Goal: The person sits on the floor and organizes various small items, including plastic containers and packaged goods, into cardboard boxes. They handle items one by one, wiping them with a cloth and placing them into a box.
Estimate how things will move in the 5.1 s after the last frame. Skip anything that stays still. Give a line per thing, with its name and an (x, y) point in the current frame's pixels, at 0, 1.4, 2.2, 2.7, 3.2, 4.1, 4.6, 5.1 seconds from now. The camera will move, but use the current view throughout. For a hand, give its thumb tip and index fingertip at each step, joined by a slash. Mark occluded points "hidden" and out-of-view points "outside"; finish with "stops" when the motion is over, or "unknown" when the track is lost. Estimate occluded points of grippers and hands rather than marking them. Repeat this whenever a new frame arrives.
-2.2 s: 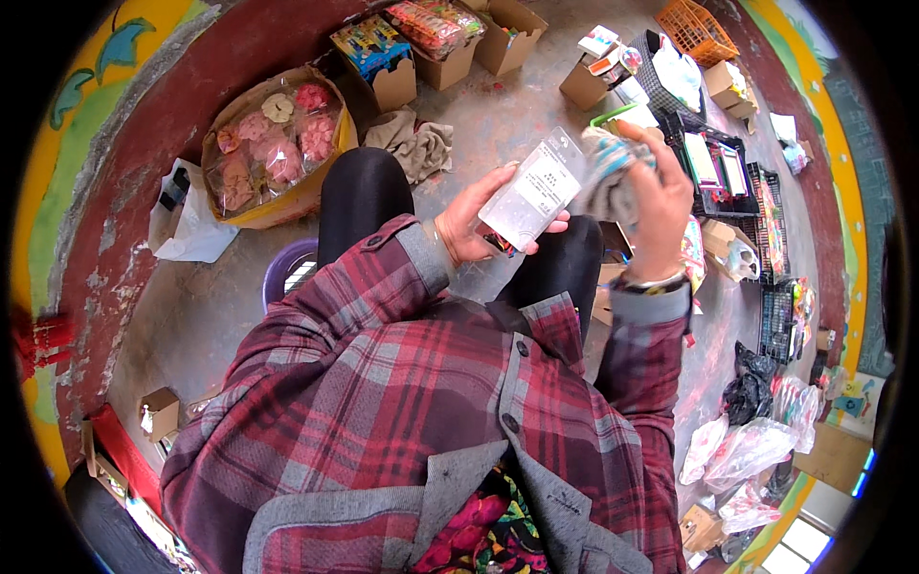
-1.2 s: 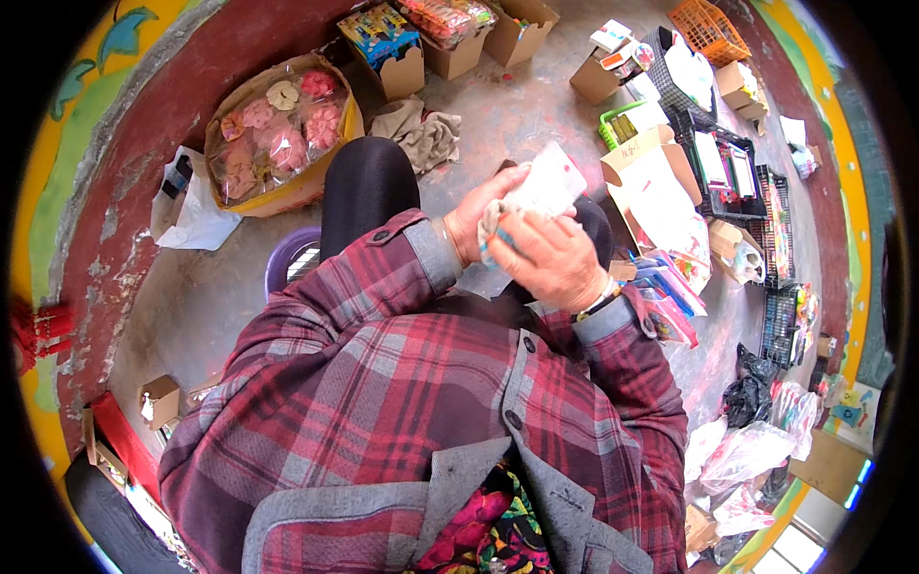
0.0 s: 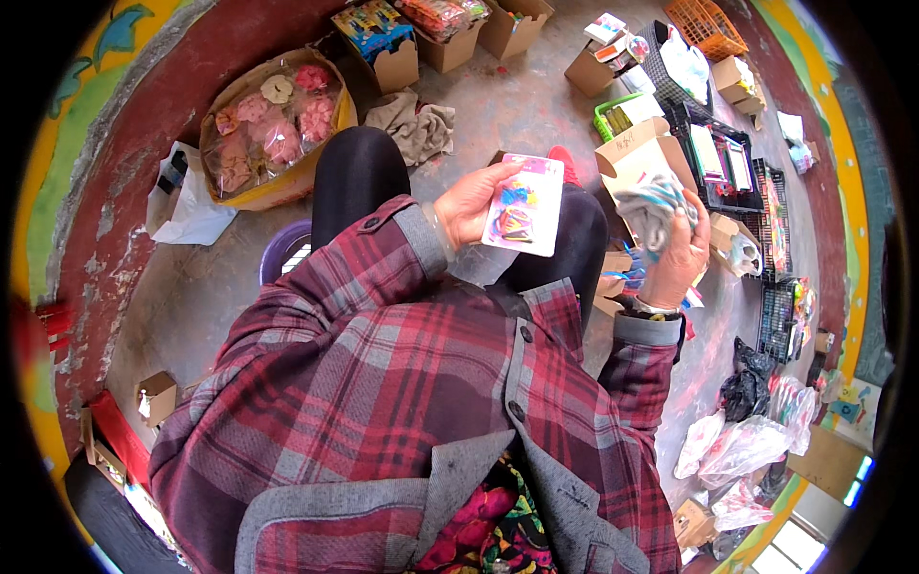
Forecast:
grey cloth with blue stripes: (650, 210) (588, 199) (588, 203) (589, 207) (664, 337) (621, 338) (603, 338) (641, 324)
pink packet of hair ties with white back: (524, 204) (497, 162) (482, 196) hidden hidden hidden hidden hidden
pink packet of hair ties with white back: hidden hidden hidden hidden hidden hidden (591, 304) (602, 267)
left hand: (519, 161)/(546, 174) (501, 178)/(497, 170) (468, 199)/(462, 201) (471, 201)/(464, 201) (504, 193)/(499, 187) (480, 220)/(479, 213) (493, 222)/(493, 214) (558, 181)/(579, 225)
right hand: (681, 211)/(683, 192) (610, 200)/(611, 175) (612, 202)/(604, 179) (615, 203)/(607, 181) (689, 323)/(690, 305) (566, 297)/(564, 291) (613, 314)/(614, 310) (656, 278)/(646, 271)

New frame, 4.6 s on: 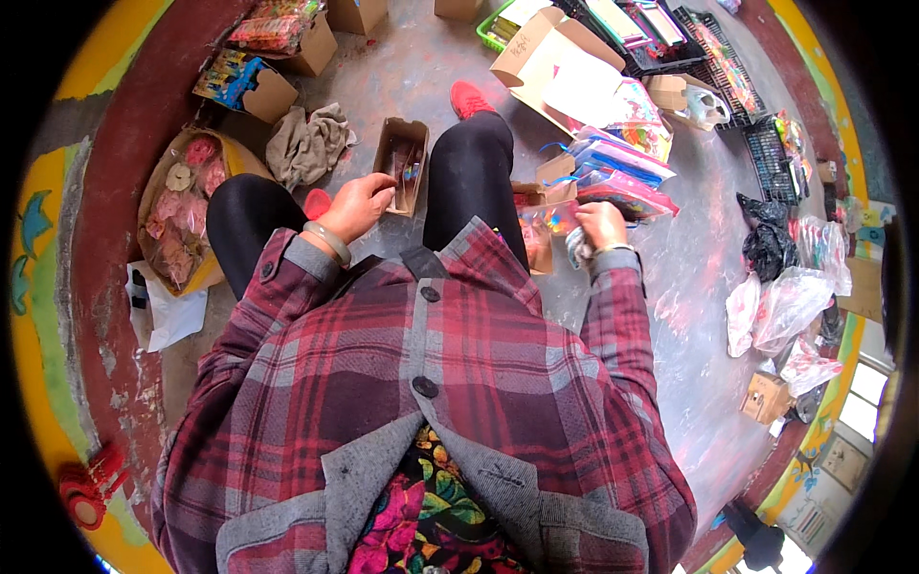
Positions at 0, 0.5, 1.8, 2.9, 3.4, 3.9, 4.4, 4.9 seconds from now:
grey cloth with blue stripes: (577, 247) (571, 224) (488, 118) (359, 212) (373, 197) (499, 145) (486, 188) (375, 184)
pink packet of hair ties with white back: (549, 218) (495, 183) (389, 162) (406, 155) (410, 160) (419, 180) (411, 220) (377, 184)
left hand: (390, 191)/(391, 183) (398, 126)/(451, 153) (356, 128)/(417, 123) (382, 142)/(417, 141) (382, 151)/(414, 145) (391, 158)/(430, 160) (379, 182)/(420, 179) (387, 214)/(405, 163)
right hand: (576, 218)/(576, 213) (561, 165)/(548, 163) (489, 88)/(489, 79) (393, 230)/(369, 221) (385, 186)/(368, 175) (458, 102)/(438, 91) (447, 159)/(430, 154) (391, 186)/(370, 160)

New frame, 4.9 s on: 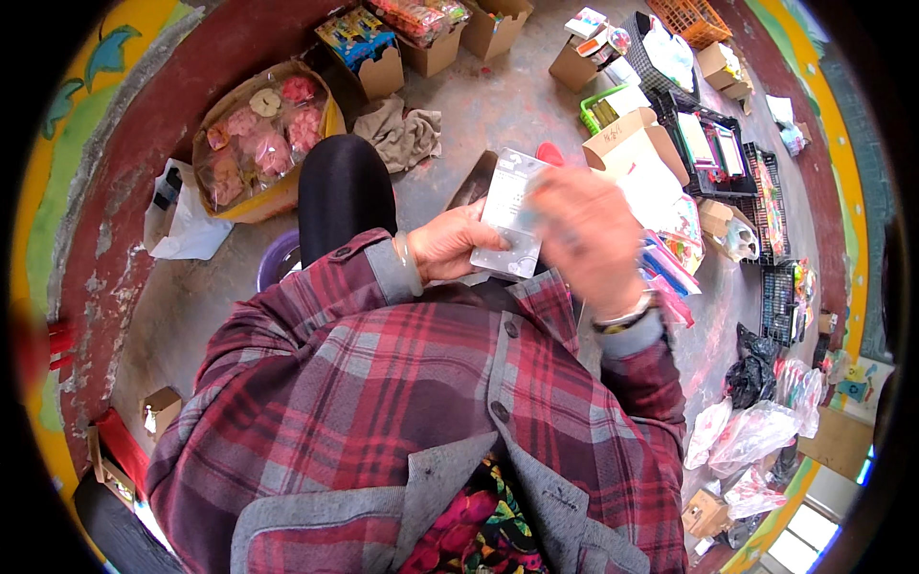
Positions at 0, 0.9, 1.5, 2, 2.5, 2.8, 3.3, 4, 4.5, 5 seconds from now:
grey cloth with blue stripes: (534, 218) (503, 234) (581, 216) (577, 215) (574, 215) (573, 213) (571, 211) stops
pink packet of hair ties with white back: (511, 214) (459, 141) (481, 184) (484, 197) (485, 199) (484, 198) (483, 201) (482, 203) (480, 207) (478, 210)
left hand: (514, 244)/(537, 208) (443, 130)/(468, 129) (481, 178)/(476, 172) (487, 220)/(476, 210) (490, 225)/(484, 225) (485, 223)/(479, 223) (485, 232)/(482, 230) (482, 222)/(479, 225) (476, 230)/(473, 231) (474, 235)/(471, 235)
right hand: (543, 226)/(544, 198) (515, 219)/(511, 205) (621, 197)/(608, 187) (613, 196)/(600, 187) (611, 197)/(596, 190) (610, 195)/(593, 189) (608, 193)/(590, 186) (602, 191)/(586, 186) stops

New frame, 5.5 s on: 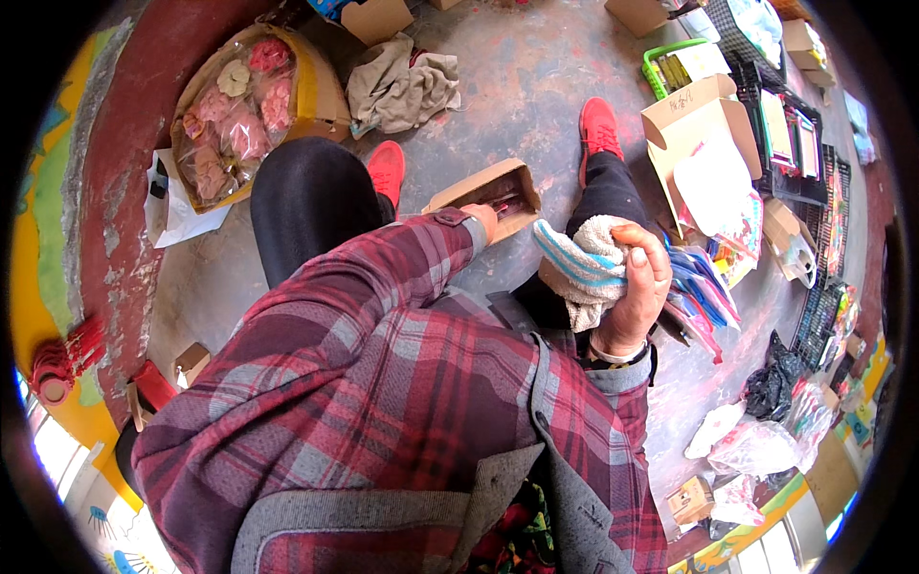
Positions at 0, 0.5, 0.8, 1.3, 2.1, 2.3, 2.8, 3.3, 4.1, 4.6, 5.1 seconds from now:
grey cloth with blue stripes: (583, 268) (577, 265) (572, 265) (569, 262) (566, 261) (568, 265) (557, 267) (659, 408) hidden hidden hidden
small narrow open cardboard box: (485, 201) (478, 207) (478, 207) (484, 213) (465, 194) (471, 188) (463, 192) (481, 221) (477, 183) (481, 164) (483, 200)
left hand: (482, 227)/(477, 222) (470, 229)/(470, 218) (467, 228)/(466, 222) (472, 233)/(473, 231) (481, 227)/(480, 222) (480, 220)/(478, 213) (491, 219)/(487, 211) (506, 176)/(506, 159) (449, 172)/(450, 171) (453, 157)/(446, 142) (478, 145)/(476, 128)
right hand: (636, 252)/(616, 233) (632, 248)/(614, 226) (623, 245)/(607, 222) (620, 243)/(602, 222) (595, 242)/(575, 226) (595, 242)/(577, 224) (589, 240)/(573, 222) (698, 409)/(688, 399) (567, 286)/(567, 279) (565, 285)/(569, 282) (572, 296)/(573, 292)

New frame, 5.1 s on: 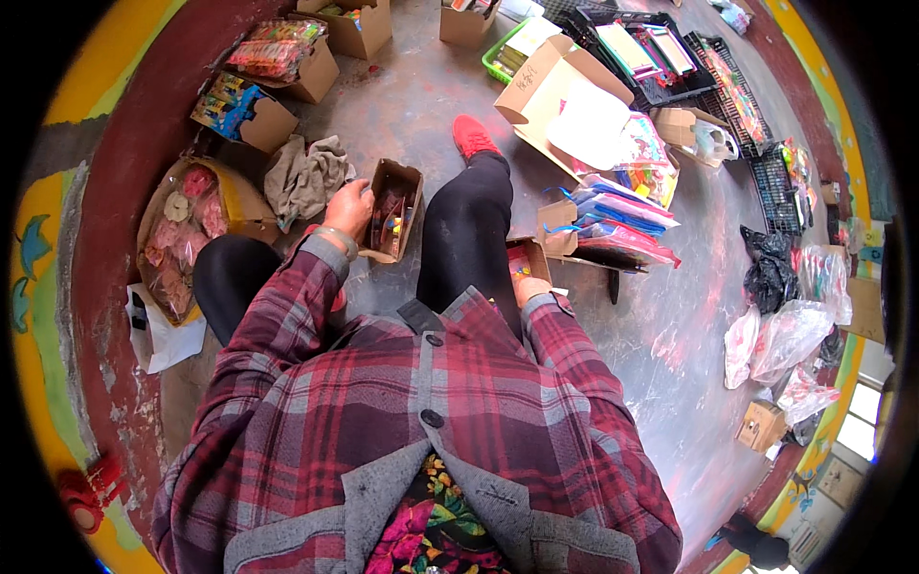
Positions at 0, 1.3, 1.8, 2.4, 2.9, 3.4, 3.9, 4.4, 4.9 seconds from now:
grey cloth with blue stripes: hidden (462, 274) (349, 192) (334, 222) (371, 270) (389, 238) (417, 191) (328, 207) (414, 222)
clear zip bag of colorful rubber bands: hidden (393, 213) (388, 215) (316, 170) (317, 170) (327, 170) (342, 190) (354, 176) (293, 179)
left hand: (368, 191)/(365, 181) (363, 175)/(412, 177) (341, 167)/(386, 153) (276, 165)/(324, 135) (269, 161)/(312, 124) (289, 157)/(343, 137) (308, 163)/(342, 135) (323, 167)/(364, 155) (281, 166)/(297, 147)
right hand: (519, 289)/(520, 287) (447, 211)/(444, 210) (359, 160)/(357, 128) (352, 234)/(330, 207) (369, 204)/(361, 203) (376, 212)/(369, 189) (438, 109)/(423, 115) (337, 219)/(326, 182) (423, 199)/(420, 177)

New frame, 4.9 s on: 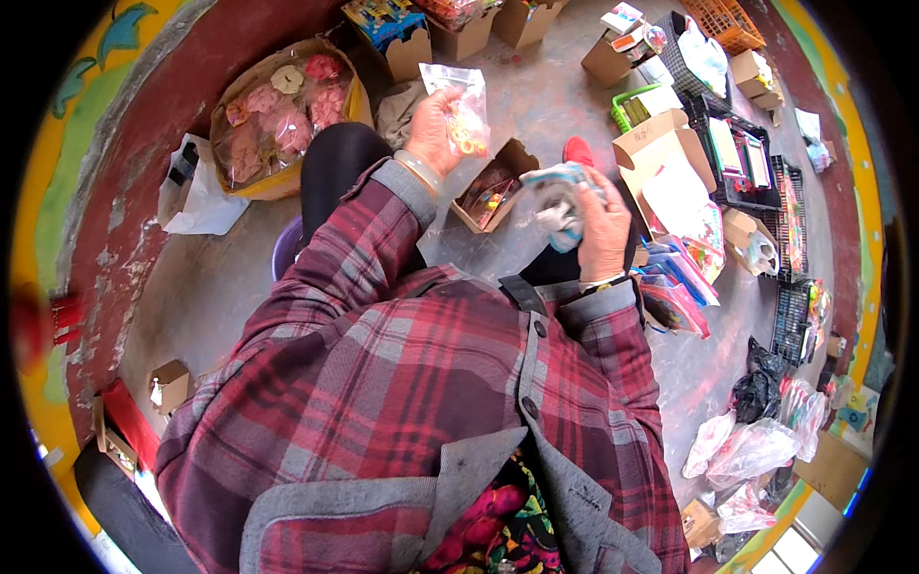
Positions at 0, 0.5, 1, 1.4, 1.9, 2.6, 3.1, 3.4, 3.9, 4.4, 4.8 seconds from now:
grey cloth with blue stripes: (560, 201) (595, 197) (600, 197) (599, 201) (595, 200) (593, 196) (589, 200) (631, 228) (633, 366) hidden hidden
clear zip bag of colorful rubber bands: (458, 109) (509, 175) (514, 176) (503, 181) (498, 171) (499, 168) (497, 182) (497, 170) (510, 182) stops
left hand: (453, 92)/(474, 86) (497, 183)/(502, 176) (506, 192)/(507, 178) (494, 204)/(492, 192) (491, 177)/(489, 175) (494, 195)/(497, 170) (505, 192)/(496, 171) (500, 190)/(495, 182) (522, 165)/(527, 156) (483, 226)/(490, 217) (482, 230)/(489, 221)
right hand: (581, 187)/(580, 169) (632, 186)/(621, 167) (637, 184)/(622, 166) (636, 187)/(620, 170) (631, 183)/(615, 169) (628, 181)/(609, 166) (623, 187)/(606, 173) (685, 225)/(663, 209) (652, 351)/(650, 332) (557, 309)/(567, 309) (547, 304)/(568, 307)

